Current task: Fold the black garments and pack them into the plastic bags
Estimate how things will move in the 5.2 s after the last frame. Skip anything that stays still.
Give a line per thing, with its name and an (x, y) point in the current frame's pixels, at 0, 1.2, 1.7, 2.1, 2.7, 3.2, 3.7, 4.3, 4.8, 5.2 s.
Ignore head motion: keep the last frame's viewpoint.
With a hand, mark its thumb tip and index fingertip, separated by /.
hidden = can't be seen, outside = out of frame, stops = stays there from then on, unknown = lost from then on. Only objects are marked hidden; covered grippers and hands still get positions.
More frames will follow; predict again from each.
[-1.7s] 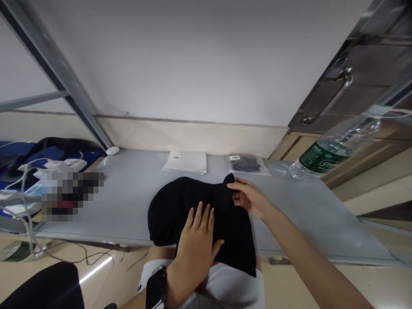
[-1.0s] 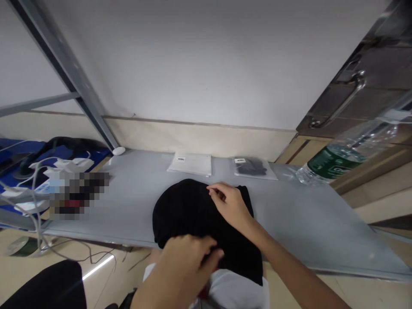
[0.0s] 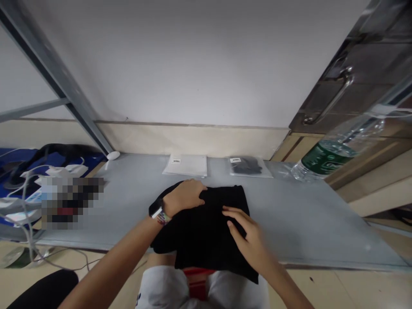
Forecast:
small folded black garment: (207, 203) (220, 185) (230, 162) (222, 165) (214, 180) (216, 180) (219, 176) (220, 173) (211, 173) (204, 173)
frosted plastic bag with barcode label: (186, 166) (186, 166) (188, 166) (188, 164) (195, 169) (194, 171) (195, 172) (196, 171) (200, 172) (203, 175)
left hand: (204, 201)/(208, 195) (220, 183)/(213, 173) (190, 172)/(192, 171) (191, 169)/(193, 170) (197, 169)/(200, 169) (202, 171)/(203, 171) (206, 178)/(210, 172) (209, 178)/(213, 163) (212, 182)/(218, 178) (223, 188)/(230, 188)
right hand: (229, 220)/(221, 212) (222, 185)/(217, 184) (230, 161)/(231, 157) (222, 164)/(222, 162) (214, 175)/(216, 171) (218, 175)/(218, 176) (221, 172)/(219, 169) (213, 177)/(214, 171) unknown

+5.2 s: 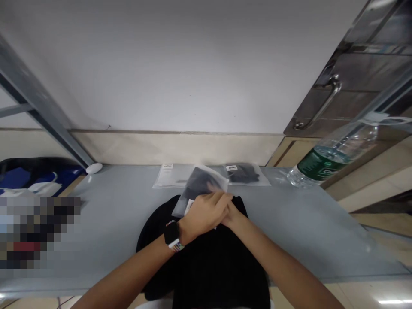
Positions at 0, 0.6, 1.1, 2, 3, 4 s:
small folded black garment: (201, 188) (211, 194) (198, 176) (209, 187) (206, 192) (206, 186)
frosted plastic bag with barcode label: (200, 191) (214, 196) (200, 178) (208, 185) stops
left hand: (223, 205)/(230, 203) (217, 189)/(216, 186) (197, 174)/(198, 173) (194, 171)/(191, 176) (193, 170)/(191, 173) (190, 172)/(185, 171)

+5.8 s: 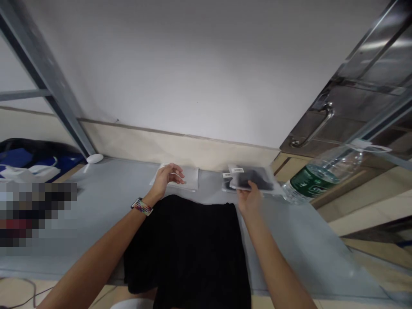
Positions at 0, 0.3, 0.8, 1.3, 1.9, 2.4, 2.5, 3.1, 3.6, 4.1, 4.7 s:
frosted plastic bag with barcode label: (180, 178) (180, 178) (180, 178) (180, 178) (180, 178) (180, 178) (180, 178) (186, 182) (195, 183) (194, 184) (198, 179)
left hand: (175, 163)/(181, 172) (176, 163)/(181, 172) (176, 164)/(180, 174) (179, 168)/(180, 176) (184, 187)/(185, 188) (185, 186)/(185, 190) (184, 186)/(184, 190) (192, 187)/(192, 190) (186, 184)/(191, 187) (186, 185)/(196, 183) (186, 184)/(193, 178)

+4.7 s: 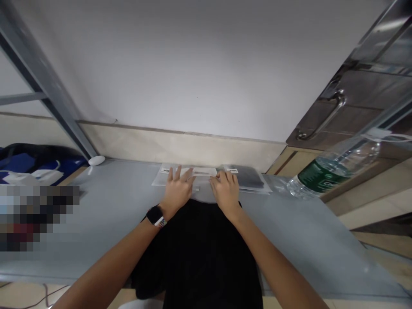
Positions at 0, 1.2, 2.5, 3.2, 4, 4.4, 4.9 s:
black hood-shaped garment: (198, 253) (198, 253) (204, 254) (213, 252) (214, 254) stops
left hand: (188, 183)/(196, 176) (179, 191)/(182, 191) (172, 268)/(172, 260) (196, 298)/(216, 295) (204, 270)/(199, 235) outside/(200, 260) (172, 305)/(195, 276)
right hand: (214, 179)/(211, 180) (210, 191)/(206, 186) (193, 197)/(191, 198) (215, 205)/(209, 210) (194, 226)/(187, 205) stops

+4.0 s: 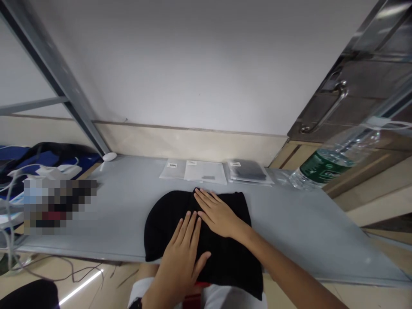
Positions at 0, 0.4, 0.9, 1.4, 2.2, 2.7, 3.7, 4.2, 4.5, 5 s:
black hood-shaped garment: (218, 238) (217, 240) (217, 240) (216, 238) (216, 237) (216, 234) (218, 234) (219, 237) (209, 236) (206, 240)
left hand: (208, 249)/(203, 219) (210, 282)/(204, 239) (180, 276)/(199, 253) (171, 276)/(192, 261) (176, 268)/(190, 263) (175, 253)/(184, 245) (182, 244)/(189, 237) (205, 252)/(205, 250) (160, 229)/(160, 236) (161, 245)/(152, 235)
right hand: (198, 213)/(192, 194) (198, 213)/(192, 195) (199, 212)/(192, 195) (234, 282)/(226, 258) (260, 281)/(244, 269) (250, 272)/(251, 248) (259, 274)/(249, 262) (267, 290)/(250, 281) (266, 277)/(252, 280) (174, 197)/(171, 192)

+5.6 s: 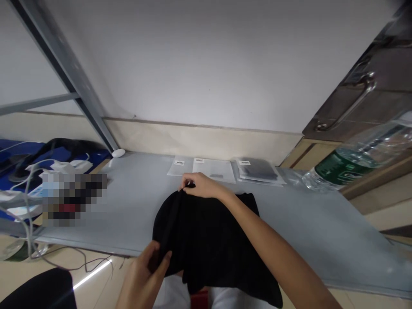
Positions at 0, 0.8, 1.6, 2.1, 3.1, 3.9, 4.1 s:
black hood-shaped garment: (214, 239) (229, 242) (225, 238) (231, 230) (228, 214) stops
left hand: (174, 249)/(160, 264) (188, 272)/(211, 261) (173, 273)/(201, 261) (193, 245)/(201, 239) (201, 191)/(198, 184) (204, 222)/(213, 197) (193, 218)/(205, 200)
right hand: (185, 190)/(183, 191) (217, 189)/(212, 194) (256, 277)/(247, 255) (278, 256)/(270, 252) (258, 195)/(256, 192) unknown

